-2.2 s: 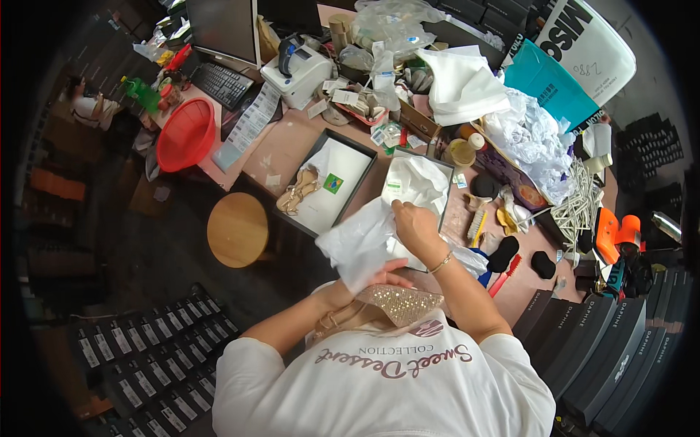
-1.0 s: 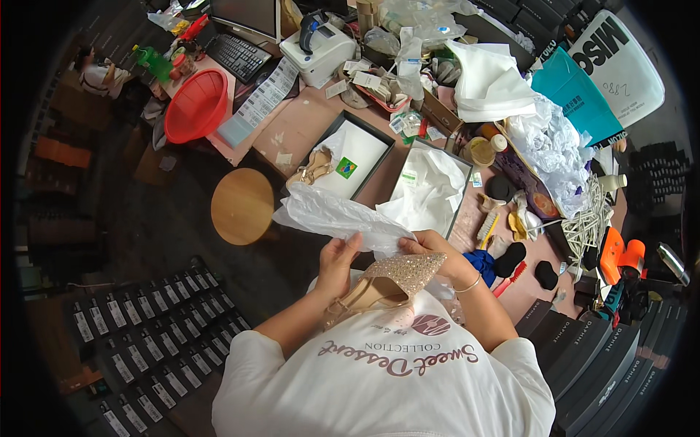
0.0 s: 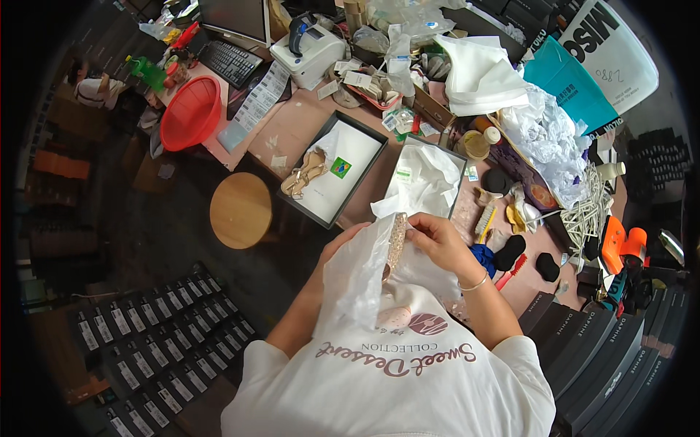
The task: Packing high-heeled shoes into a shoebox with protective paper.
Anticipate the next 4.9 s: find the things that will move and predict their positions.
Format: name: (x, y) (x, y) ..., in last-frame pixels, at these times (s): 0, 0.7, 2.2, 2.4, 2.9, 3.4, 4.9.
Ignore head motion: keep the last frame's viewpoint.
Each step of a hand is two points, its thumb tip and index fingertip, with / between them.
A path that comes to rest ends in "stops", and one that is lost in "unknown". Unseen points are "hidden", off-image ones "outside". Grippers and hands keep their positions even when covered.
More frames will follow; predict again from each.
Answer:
glittery gold high-heeled shoe: (389, 257) hidden (375, 249) (356, 246) (364, 271) (342, 251) (382, 243)
white tissue paper sheet: (361, 268) (395, 248) (372, 202) (395, 203) (395, 240) (389, 220) (405, 202)
left hand: (367, 250)/(374, 228) (364, 250)/(365, 227) (368, 223)/(360, 196) (359, 222)/(363, 192) (375, 258)/(377, 221) (345, 227)/(346, 196) (381, 222)/(376, 192)
right hand: (408, 233)/(402, 232) (387, 275)/(378, 267) (369, 215)/(376, 215) (418, 192)/(422, 178) (407, 216)/(409, 212) (416, 207)/(420, 212) (410, 181)/(411, 168)

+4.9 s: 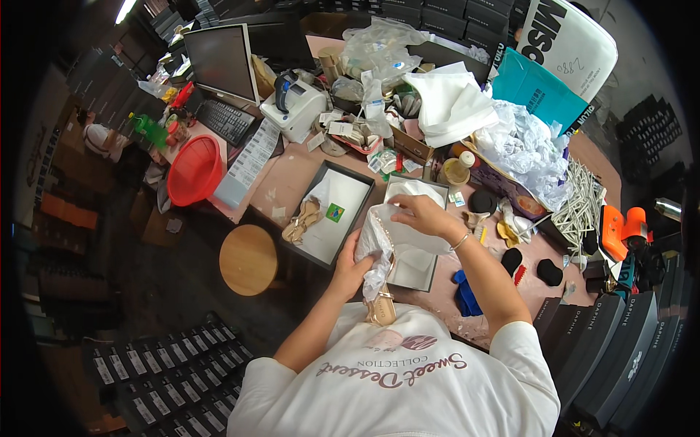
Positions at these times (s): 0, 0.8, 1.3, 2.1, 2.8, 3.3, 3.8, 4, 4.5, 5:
glittery gold high-heeled shoe: (377, 275) (373, 276) (375, 277) (368, 285) (368, 290) (367, 283) (369, 280) (371, 283) (349, 291) (309, 282)
white tissue paper sheet: (394, 235) (390, 238) (385, 237) (362, 245) (359, 244) (354, 244) (358, 240) (359, 240) (372, 256) (338, 260)
left hand: (374, 256)/(367, 230) (366, 257)/(357, 228) (367, 261)/(358, 230) (351, 254)/(357, 237) (354, 265)/(359, 234) (356, 261)/(355, 235) (356, 259)/(344, 231) (358, 258)/(346, 233) (370, 263)/(375, 236) (331, 271)/(344, 246)
right hand: (395, 215)/(395, 203) (384, 228)/(389, 210) (386, 211)/(388, 210) (355, 283)/(349, 271) (371, 287)/(366, 272) (366, 263)/(361, 228) (373, 258)/(367, 226) (379, 262)/(374, 227) (381, 257)/(381, 218) (366, 226)/(358, 228)

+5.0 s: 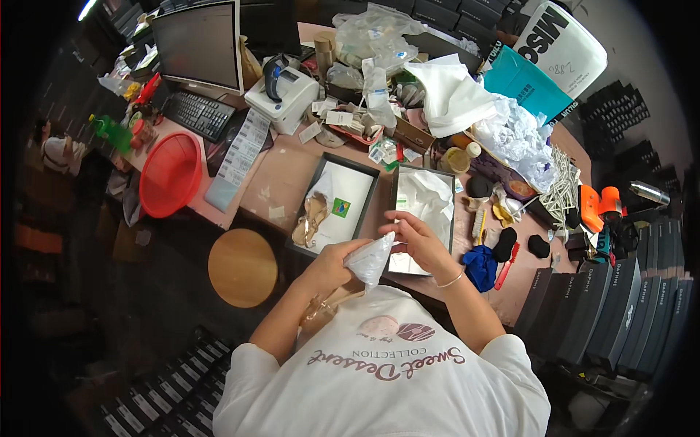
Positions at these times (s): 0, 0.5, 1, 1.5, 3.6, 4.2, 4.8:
glittery gold high-heeled shoe: (346, 286) (365, 247) (411, 237) (414, 225) (419, 234) stops
gold high-heeled shoe with wrapped toe: (315, 213) (315, 213) (314, 208) (343, 205) (428, 220) (406, 225) (379, 238)
white tissue paper sheet: (371, 259) (381, 206) (421, 208) (426, 204) hidden hidden (420, 200)
small beige rubber cleaning piece: hidden hidden (471, 203) (471, 203) (469, 208) (413, 245) (408, 252)
left hand: (366, 271)/(374, 243) (365, 221)/(377, 194) (316, 229)/(308, 207) (336, 216)/(336, 205) (419, 226)/(422, 227) (399, 233)/(404, 229) (363, 226)/(383, 250)
right hand: (400, 221)/(390, 223) (366, 253)/(373, 237) (416, 241)/(414, 240) (390, 250)/(411, 226) (473, 207)/(478, 212) (422, 259)/(428, 251) (402, 260)/(408, 258)

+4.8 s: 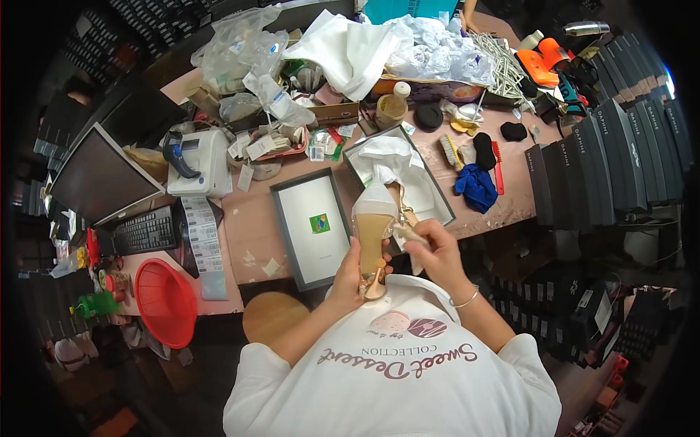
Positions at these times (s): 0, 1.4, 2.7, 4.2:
gold high-heeled shoe with wrapped toe: (373, 237) (353, 226) (439, 200) (424, 218)
smooth white dust bag: hidden hidden (366, 85) (407, 183)
small beige rubber cleaning piece: (408, 236) (431, 199) (430, 151) (430, 151)
left hand: (351, 237)/(384, 243) (333, 233)/(361, 231) (346, 79)/(344, 75) (388, 185)/(391, 175)
right hand: (406, 245)/(410, 239) (436, 208)/(436, 204) (465, 240)/(449, 202) (451, 223)/(427, 221)

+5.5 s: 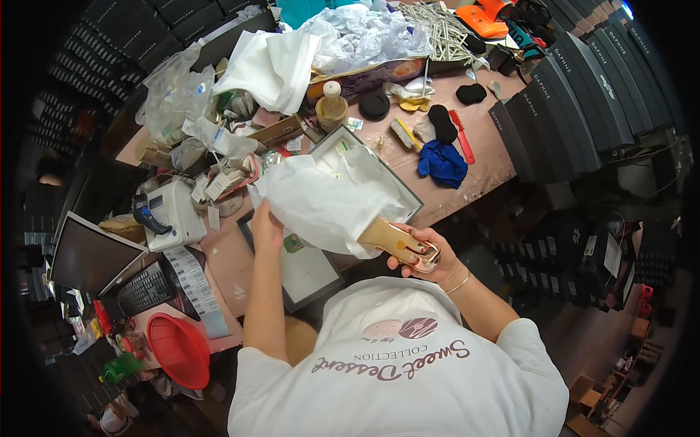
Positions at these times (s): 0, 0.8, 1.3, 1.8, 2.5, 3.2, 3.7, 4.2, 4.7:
gold high-heeled shoe with wrapped toe: (388, 238) (376, 246) (379, 235) (408, 211) (440, 221) (390, 183) hidden hidden hidden
wrinkled white dust bag: hidden hidden hidden hidden (395, 208) (334, 167) (317, 177) (332, 168) (376, 121)
smooth white dust bag: (323, 204) (323, 199) (325, 218) (372, 225) (434, 202) (381, 166) (371, 211) stops
left hand: (264, 199)/(270, 193) (323, 222)/(323, 204) (378, 271)/(389, 245) (425, 301)/(443, 271) (417, 262)/(412, 233) (309, 149)/(310, 146) (260, 176)/(272, 168) (370, 241)/(367, 212) (362, 239)/(364, 230)
right hand: (417, 230)/(387, 224) (411, 239)/(385, 237) (390, 227)/(379, 208) (425, 220)/(401, 203) (447, 216)/(436, 208) (384, 202)/(383, 185) (388, 167)/(378, 169) (364, 199)/(366, 175) (408, 160)/(400, 163)

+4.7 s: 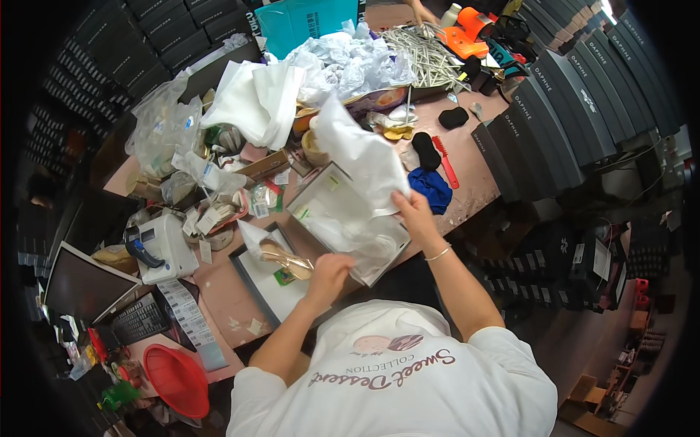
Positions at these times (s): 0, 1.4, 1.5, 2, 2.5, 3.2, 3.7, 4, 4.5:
wrinkled white dust bag: (361, 155) (420, 245) (423, 243) (289, 219) (287, 242) (315, 235) (532, 251) hidden hidden
crumpled white tissue wad: hidden hidden hidden (408, 237) (447, 231) hidden hidden hidden hidden
left hand: (352, 271)/(353, 261) (436, 326)/(441, 300) (401, 276)/(369, 243) (208, 236)/(211, 229) (219, 250)/(225, 239) (271, 226)/(283, 217) (280, 252)/(285, 252) (291, 177)/(277, 164) (225, 112)/(221, 122)
right hand: (394, 192)/(386, 195) (390, 198)/(382, 184) (390, 198)/(380, 185) (414, 219)/(384, 231) (444, 245)/(447, 249) (346, 255)/(322, 232) (537, 243)/(545, 245) (462, 247)/(461, 241) (452, 272)/(451, 262)

